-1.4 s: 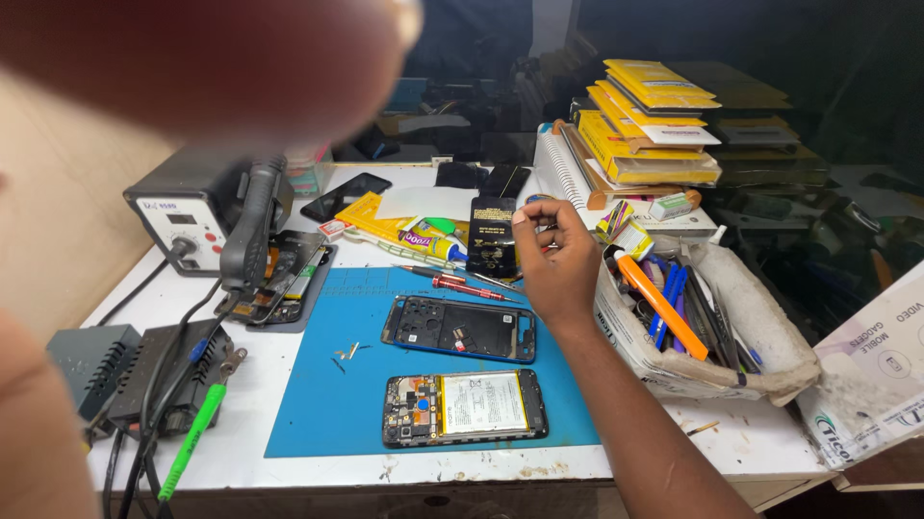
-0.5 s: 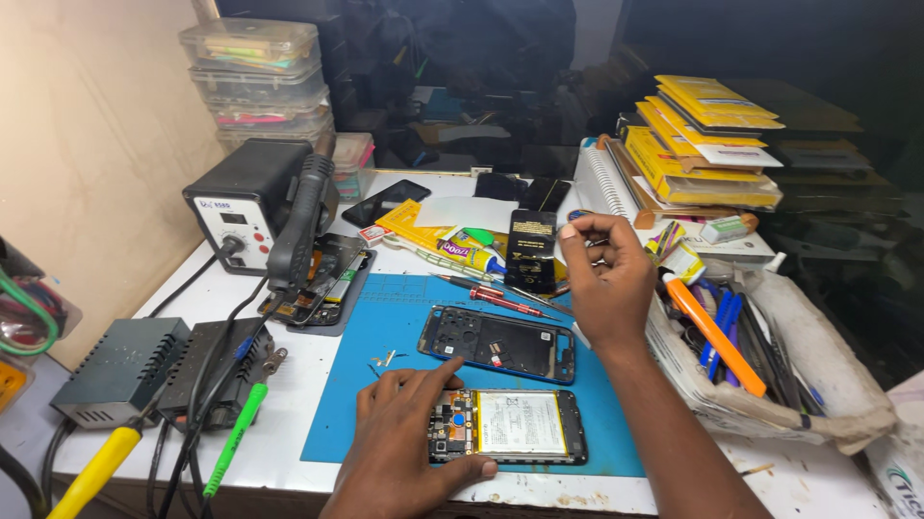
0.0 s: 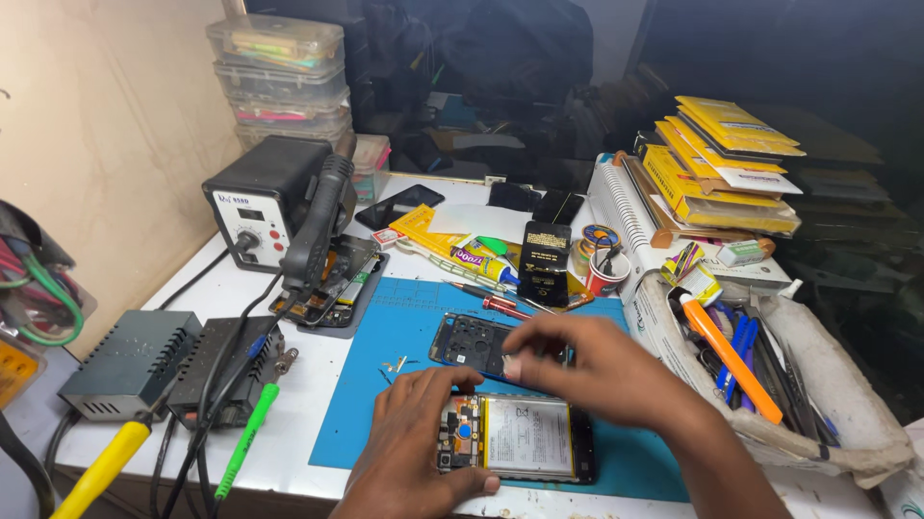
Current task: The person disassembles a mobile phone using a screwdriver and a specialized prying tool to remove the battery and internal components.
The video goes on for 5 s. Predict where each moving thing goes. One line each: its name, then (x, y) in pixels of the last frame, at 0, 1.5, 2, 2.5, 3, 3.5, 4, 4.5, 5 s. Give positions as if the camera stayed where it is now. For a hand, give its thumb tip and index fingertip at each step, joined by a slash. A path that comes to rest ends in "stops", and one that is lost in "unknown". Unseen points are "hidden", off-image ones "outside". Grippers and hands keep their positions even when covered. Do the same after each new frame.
opened smartphone with exposed battery: (514, 437) (515, 382) (522, 385) stops
blue fingerprint sensor with flex cable: (463, 430) (508, 321) (516, 319) stops
left hand: (493, 492)/(475, 374) (461, 292)/(545, 313) (474, 294)/(551, 327) (471, 294)/(546, 316) (479, 295)/(551, 326) (479, 293)/(552, 330) (488, 298)/(554, 330) stops

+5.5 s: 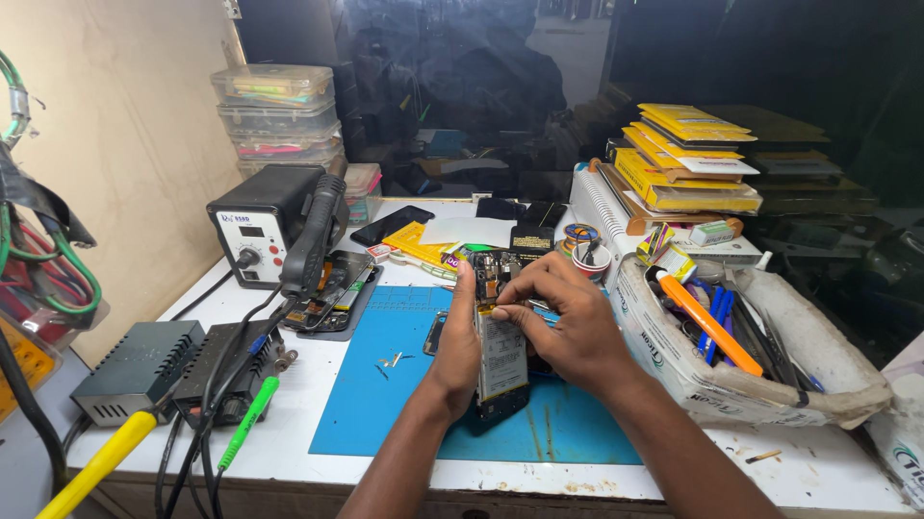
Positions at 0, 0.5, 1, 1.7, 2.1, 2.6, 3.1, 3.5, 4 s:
opened smartphone with exposed battery: (501, 334) (497, 334) (491, 329) (488, 330) (490, 328) (487, 335) (490, 339) (482, 333) (433, 319)
blue fingerprint sensor with flex cable: (499, 289) (497, 289) (486, 283) (492, 286) (495, 286) (498, 311) (509, 319) (520, 341) (532, 366)
left hand: (463, 268)/(532, 293) (451, 269)/(520, 278) (441, 262)/(519, 273) (444, 263)/(515, 277) (449, 263)/(521, 279) (440, 261)/(515, 280) (445, 267)/(514, 286) (427, 270)/(492, 289) (354, 279)/(420, 268)
right hand: (501, 314)/(508, 301) (507, 323)/(494, 306) (519, 286)/(524, 278) (510, 293)/(506, 287) (511, 291)/(507, 290) (504, 293)/(505, 284) (505, 295)/(508, 288) (532, 291)/(533, 286) (528, 299)/(530, 292)

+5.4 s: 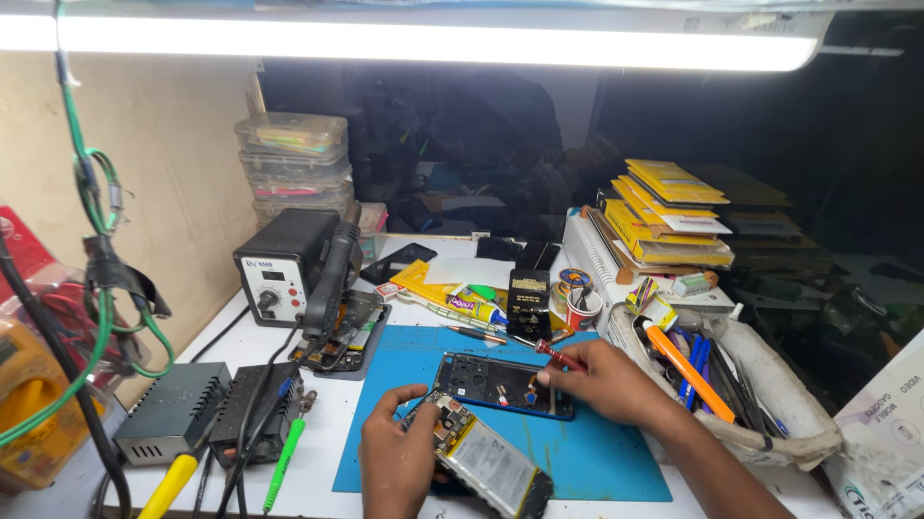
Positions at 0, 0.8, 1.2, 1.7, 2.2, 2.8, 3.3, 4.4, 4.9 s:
opened smartphone with exposed battery: (485, 457) (503, 449) (520, 443) stops
red precision screwdriver: (563, 360) (578, 345) (505, 351) (501, 352) (501, 354) (491, 355) (489, 363) (499, 357) (507, 354)
left hand: (435, 403)/(425, 392) (480, 483)/(439, 401) (503, 486)/(461, 410) (502, 483)/(461, 411) (505, 480)/(467, 405) (505, 483)/(470, 406) (497, 482)/(467, 405) (459, 426)/(455, 397) (457, 417)/(456, 394)
right hand: (538, 384)/(546, 389) (577, 360)/(609, 316) (510, 370)/(529, 325) (506, 373)/(524, 328) (506, 373)/(523, 330) (489, 383)/(499, 336) (500, 369)/(498, 333) (508, 361)/(508, 326) (502, 370)/(513, 323)

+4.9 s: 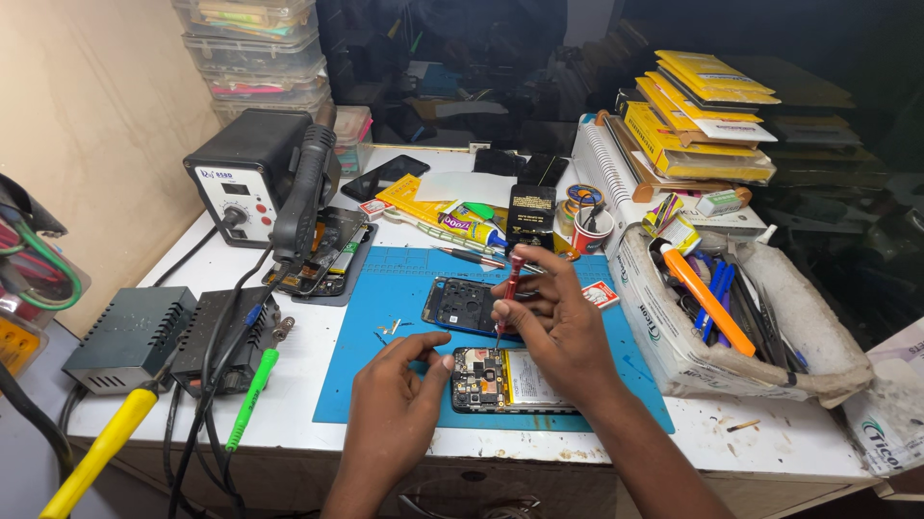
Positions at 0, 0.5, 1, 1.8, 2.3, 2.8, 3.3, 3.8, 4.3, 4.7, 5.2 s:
red precision screwdriver: (510, 296) (533, 281) (559, 268) (557, 267) (555, 268) (557, 267) (566, 268) (489, 294) (474, 303) (450, 314) (453, 306)
left hand: (449, 363)/(448, 336) (502, 339)/(490, 341) (410, 297)/(408, 295) (487, 426)/(462, 341) (480, 423)/(465, 340) (478, 426)/(465, 339) (458, 421)/(467, 333) (458, 421)/(459, 338) (459, 423)/(455, 322) (455, 420)/(451, 336) (458, 418)/(453, 347)
right hand: (502, 309)/(517, 254) (525, 295)/(555, 240) (548, 277)/(589, 231) (549, 277)/(584, 224) (546, 279)/(583, 231) (552, 276)/(590, 231) (559, 272)/(602, 229) (483, 304)/(511, 254) (467, 319)/(491, 268) (440, 329)/(450, 276) (442, 310)/(451, 269)

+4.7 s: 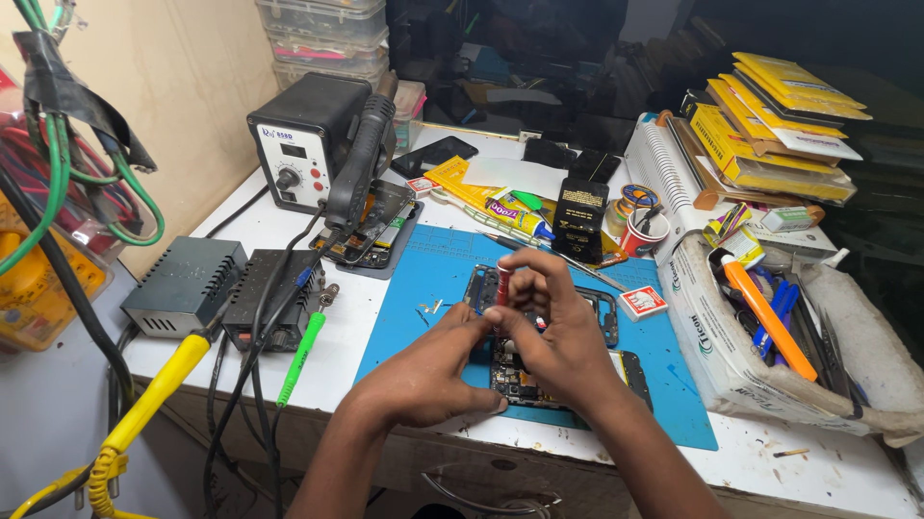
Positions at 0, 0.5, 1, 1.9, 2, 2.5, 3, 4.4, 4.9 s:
red precision screwdriver: (502, 300) (506, 293) (503, 292) (505, 293) (507, 296) (526, 286) (570, 265) (570, 265) (578, 266)
left hand: (494, 407)/(494, 322) (499, 406)/(497, 334) (481, 354)/(491, 333) (491, 357)/(484, 345) (485, 357)/(485, 340) (494, 348)/(485, 346) (415, 282)/(412, 274) (449, 276)/(453, 271) (489, 320)/(477, 285)
right hand: (490, 314)/(508, 261) (494, 295)/(508, 254) (494, 310)/(511, 257) (522, 291)/(515, 257) (495, 312)/(517, 257) (522, 296)/(550, 246) (561, 273)/(605, 232) (564, 271)/(606, 231) (572, 271)/(611, 228)

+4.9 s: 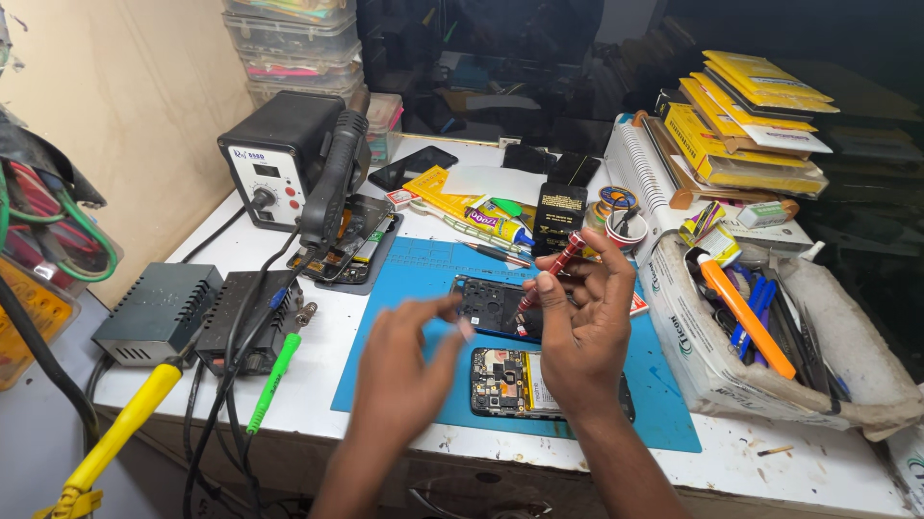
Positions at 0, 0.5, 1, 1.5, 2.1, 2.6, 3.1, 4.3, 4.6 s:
red precision screwdriver: (550, 274) (564, 266) (527, 290) (491, 328) (478, 331) (481, 350) (468, 365) (594, 325) (595, 360)
left hand: (466, 333)/(453, 298) (508, 419)/(462, 344) (515, 424)/(469, 350) (515, 421)/(457, 338) (515, 419)/(438, 315) (511, 421)/(435, 315) (512, 420)/(434, 317) (511, 423)/(475, 348) (511, 424)/(471, 347)
right hand: (544, 279)/(581, 235) (560, 279)/(561, 241) (514, 302)/(516, 283) (487, 363)/(482, 330) (497, 355)/(491, 351) (489, 363)/(482, 346) (501, 356)/(499, 348) (582, 349)/(578, 326) (579, 445)/(574, 347)

